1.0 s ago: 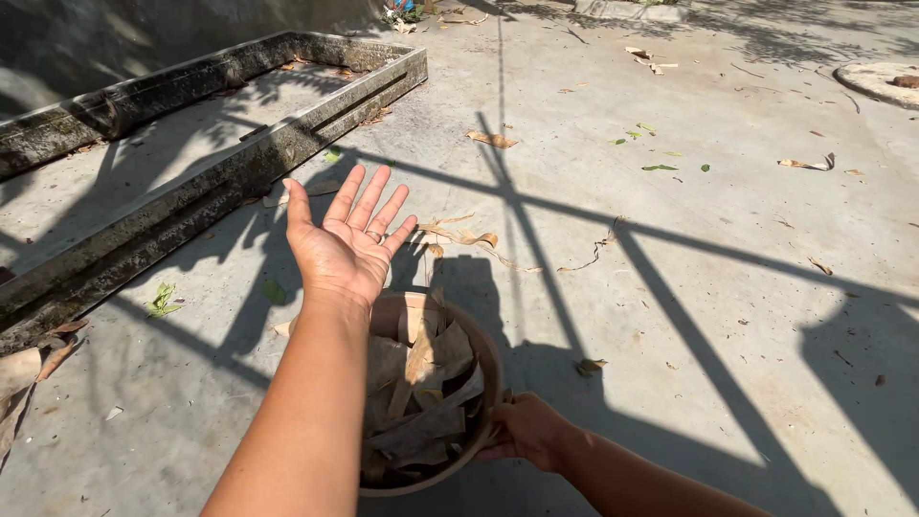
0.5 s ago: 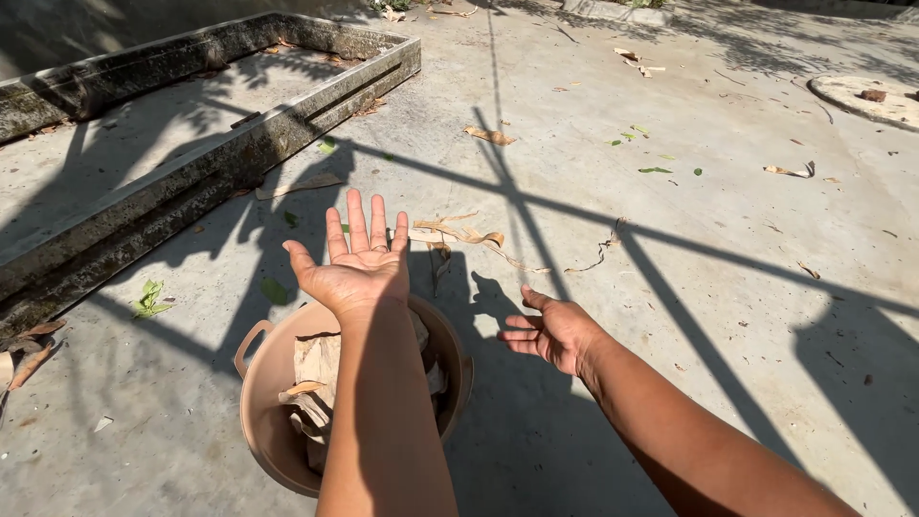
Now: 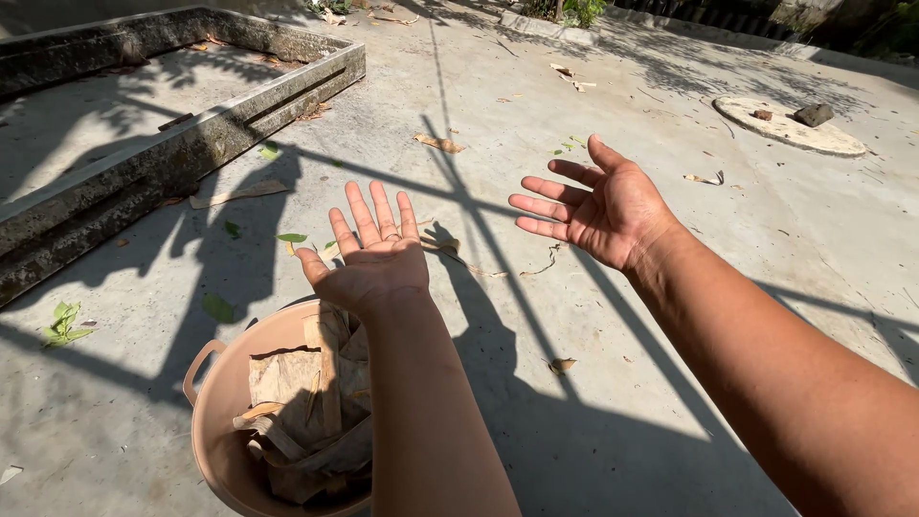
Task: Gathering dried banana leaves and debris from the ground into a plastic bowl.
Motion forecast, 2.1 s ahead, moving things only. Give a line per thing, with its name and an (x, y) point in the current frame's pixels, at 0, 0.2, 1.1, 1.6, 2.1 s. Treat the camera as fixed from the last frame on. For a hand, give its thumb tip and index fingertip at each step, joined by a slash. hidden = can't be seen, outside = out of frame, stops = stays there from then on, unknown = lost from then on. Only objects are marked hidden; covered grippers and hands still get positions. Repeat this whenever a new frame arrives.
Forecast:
long dried banana leaf strip: (442, 246) (442, 246) (442, 246) (442, 246) (421, 250)
left hand: (294, 249)/(329, 209) (288, 252)/(324, 210) (238, 251)/(268, 224) (325, 227)/(340, 214) (327, 238)/(335, 231)
right hand: (599, 137)/(550, 164) (571, 125)/(528, 157) (502, 164)/(474, 185) (467, 211)/(458, 221) (479, 296)/(479, 289)

